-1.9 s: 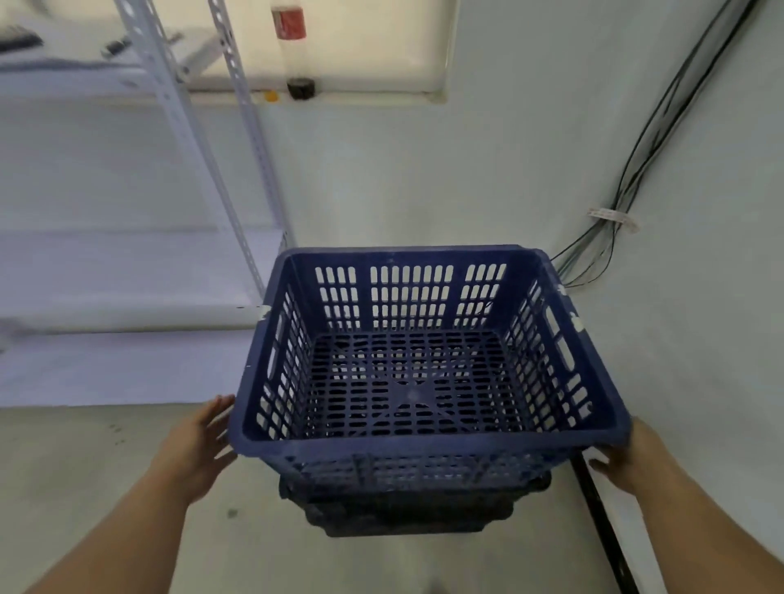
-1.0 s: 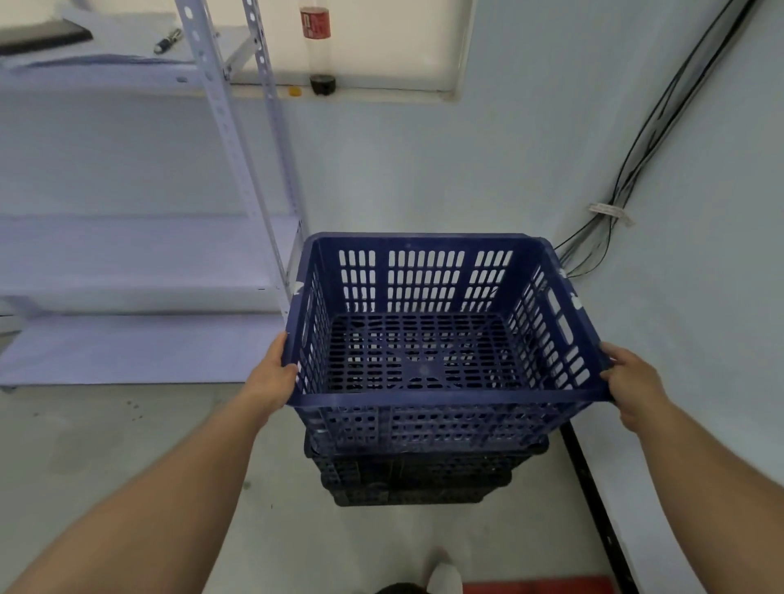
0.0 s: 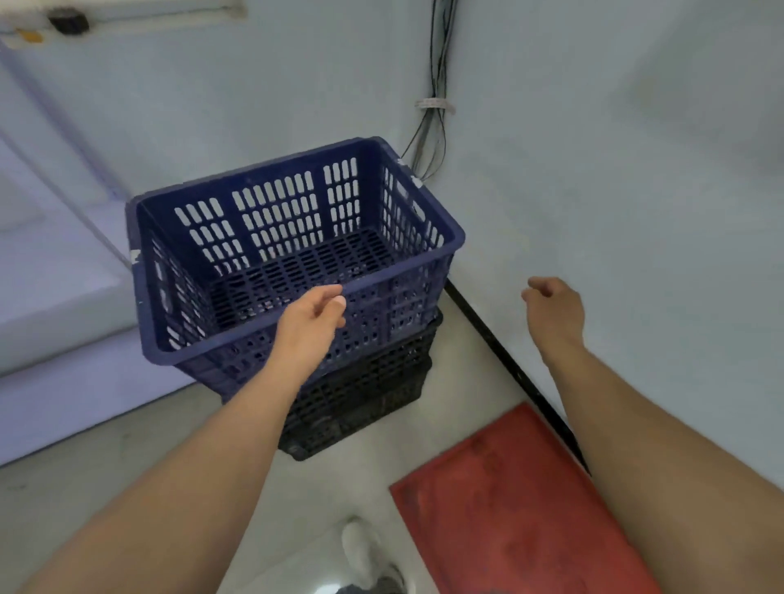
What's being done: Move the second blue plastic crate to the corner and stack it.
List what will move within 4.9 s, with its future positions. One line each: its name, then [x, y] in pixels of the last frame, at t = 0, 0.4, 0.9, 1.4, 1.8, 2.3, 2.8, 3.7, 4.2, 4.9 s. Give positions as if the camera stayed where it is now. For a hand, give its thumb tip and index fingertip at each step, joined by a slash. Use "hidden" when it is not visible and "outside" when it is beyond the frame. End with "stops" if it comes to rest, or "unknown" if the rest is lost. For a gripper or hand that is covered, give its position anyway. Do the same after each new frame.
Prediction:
left hand: [338, 294]/[342, 284] [597, 471]/[594, 454] outside outside unknown
right hand: [528, 291]/[527, 281] outside/[781, 519] outside unknown

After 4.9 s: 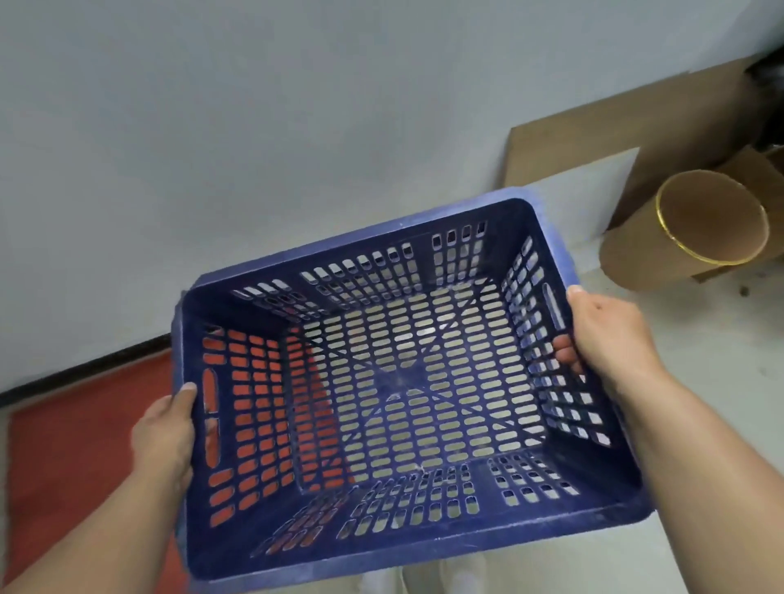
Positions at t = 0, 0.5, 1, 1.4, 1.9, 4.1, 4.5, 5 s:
blue plastic crate with chipped rim: [398, 386] [212, 448] [144, 459] [156, 449] [68, 462] hidden hidden hidden
left hand: [194, 381]/[201, 387] outside outside outside outside unknown
right hand: [571, 285]/[551, 325] [321, 358]/[315, 383] [237, 379]/[240, 390] [237, 396]/[239, 404] [150, 362]/[150, 382] unknown

